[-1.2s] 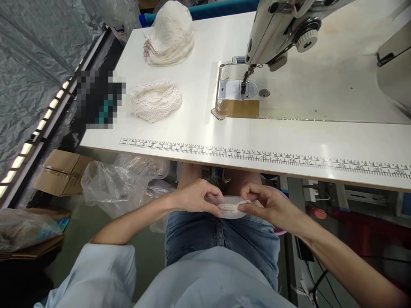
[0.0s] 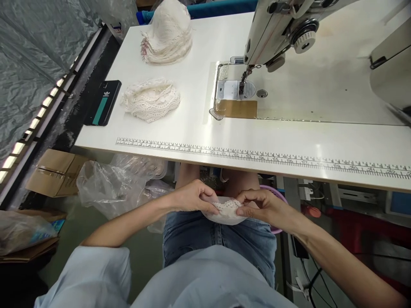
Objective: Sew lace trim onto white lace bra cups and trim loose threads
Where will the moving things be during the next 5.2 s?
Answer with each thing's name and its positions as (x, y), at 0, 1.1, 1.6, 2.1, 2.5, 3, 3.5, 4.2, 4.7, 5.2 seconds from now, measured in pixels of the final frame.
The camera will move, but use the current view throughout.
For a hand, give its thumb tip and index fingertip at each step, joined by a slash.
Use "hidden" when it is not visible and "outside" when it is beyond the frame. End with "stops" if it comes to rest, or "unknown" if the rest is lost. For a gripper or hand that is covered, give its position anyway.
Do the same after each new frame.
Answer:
white lace bra cup: (227, 210) (222, 210) (225, 209) (224, 210) (224, 209) (227, 213) (224, 215) (222, 215) (218, 211) (220, 205)
left hand: (221, 215)/(220, 210) (227, 215)/(219, 212) (226, 214)/(224, 209) (224, 212)/(221, 210) (224, 212)/(219, 210) (229, 214)/(226, 211) (224, 216)/(222, 213) (220, 216)/(215, 209) (214, 202)/(209, 198) (212, 193)/(209, 187)
right hand: (235, 212)/(236, 214) (227, 209)/(229, 213) (230, 207)/(230, 212) (234, 206)/(231, 209) (231, 208)/(235, 210) (228, 207)/(231, 210) (236, 224)/(233, 222) (233, 226)/(225, 203) (237, 238)/(228, 228) (224, 231)/(214, 213)

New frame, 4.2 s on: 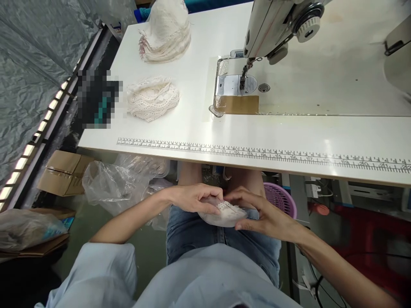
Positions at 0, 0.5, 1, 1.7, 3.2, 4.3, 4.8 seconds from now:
white lace bra cup: (223, 214) (219, 210) (221, 204) (225, 206) (233, 208) (233, 215) (232, 211)
left hand: (221, 215)/(216, 207) (215, 201)/(210, 196) (212, 191)/(209, 186) (225, 206)/(221, 205) (216, 211)/(219, 208) (218, 216)/(225, 218) (229, 219)/(229, 216)
right hand: (234, 225)/(227, 202) (238, 237)/(230, 227) (226, 229)/(216, 212) (228, 208)/(229, 207) (249, 201)/(256, 205) (240, 220)/(235, 213) (233, 214)/(237, 213)

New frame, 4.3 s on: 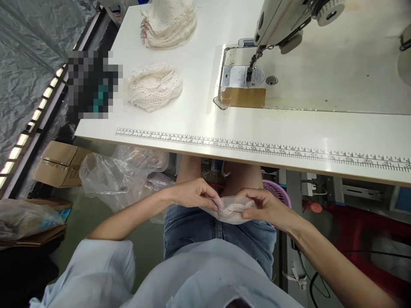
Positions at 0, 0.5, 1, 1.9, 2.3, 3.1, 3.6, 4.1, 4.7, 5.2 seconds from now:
white lace bra cup: (234, 210) (233, 205) (228, 206) (226, 205) (224, 201) (259, 170) (237, 137) (276, 133) (307, 175) (274, 201)
sheer white fabric piece: hidden hidden hidden hidden hidden hidden (212, 103) (197, 97) (199, 112) (199, 112)
left hand: (218, 210)/(226, 212) (229, 213)/(229, 210) (225, 212)/(227, 209) (225, 200)/(223, 202) (235, 197)/(223, 196) (271, 128)/(234, 153) (248, 48)/(218, 82) (214, 41)/(197, 74) (324, 189)/(275, 177) (307, 203)/(281, 194)
right hand: (241, 214)/(236, 207) (234, 208)/(238, 207) (236, 210)/(237, 210) (241, 203)/(238, 195) (256, 185)/(247, 188) (332, 165)/(309, 164) (310, 118)/(301, 105) (311, 101)/(314, 110) (350, 166)/(328, 151) (302, 189)/(287, 187)

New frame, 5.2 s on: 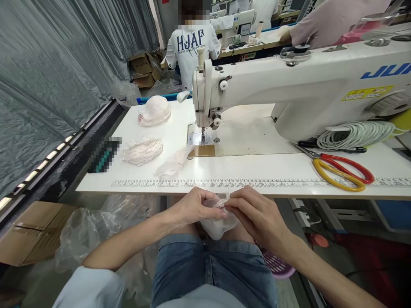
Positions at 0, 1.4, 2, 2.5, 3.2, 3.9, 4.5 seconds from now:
white lace bra cup: (219, 219) (218, 224) (224, 223) (227, 228) (231, 229) (216, 158) (217, 143)
left hand: (232, 215)/(224, 214) (225, 225)/(225, 223) (227, 227)/(225, 227) (215, 224)/(216, 233) (218, 218)/(222, 225) (198, 150)/(205, 147) (197, 141)/(202, 144)
right hand: (233, 207)/(225, 207) (278, 228)/(272, 230) (228, 221)/(234, 228) (235, 235)/(232, 233) (258, 236)/(250, 221) (218, 145)/(215, 142) (216, 137)/(209, 138)

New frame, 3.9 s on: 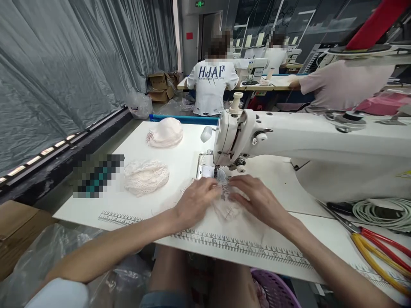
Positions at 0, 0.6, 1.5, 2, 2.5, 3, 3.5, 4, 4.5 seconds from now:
white lace bra cup: (231, 210) (231, 186) (229, 178) (228, 178) (229, 178) (228, 177) (228, 175) (224, 176) (223, 175)
left hand: (210, 194)/(219, 191) (208, 179)/(213, 182) (212, 179)/(215, 183) (212, 181)/(216, 185) (213, 183)/(216, 186) (212, 184)/(218, 183) (212, 180)/(216, 181) (210, 182)/(214, 182) (207, 178)/(214, 176)
right hand: (234, 192)/(230, 186) (230, 179)/(222, 176) (219, 191)/(219, 186) (225, 192)/(218, 191) (223, 194)/(218, 194) (220, 195)/(222, 182) (221, 191)/(219, 179) (219, 197)/(219, 192) (221, 189)/(220, 185)

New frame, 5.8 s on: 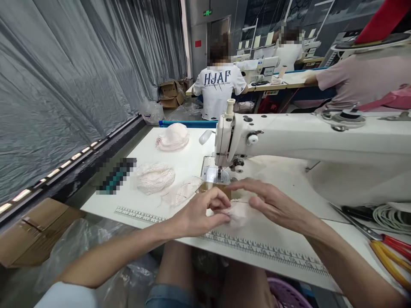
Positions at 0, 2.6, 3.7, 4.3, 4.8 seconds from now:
white lace bra cup: (235, 213) (189, 269) outside outside outside
left hand: (230, 220)/(228, 208) (192, 252)/(192, 252) (224, 299)/outside (216, 306)/(221, 305) outside
right hand: (245, 194)/(231, 194) outside (227, 304)/outside (220, 307)/outside outside

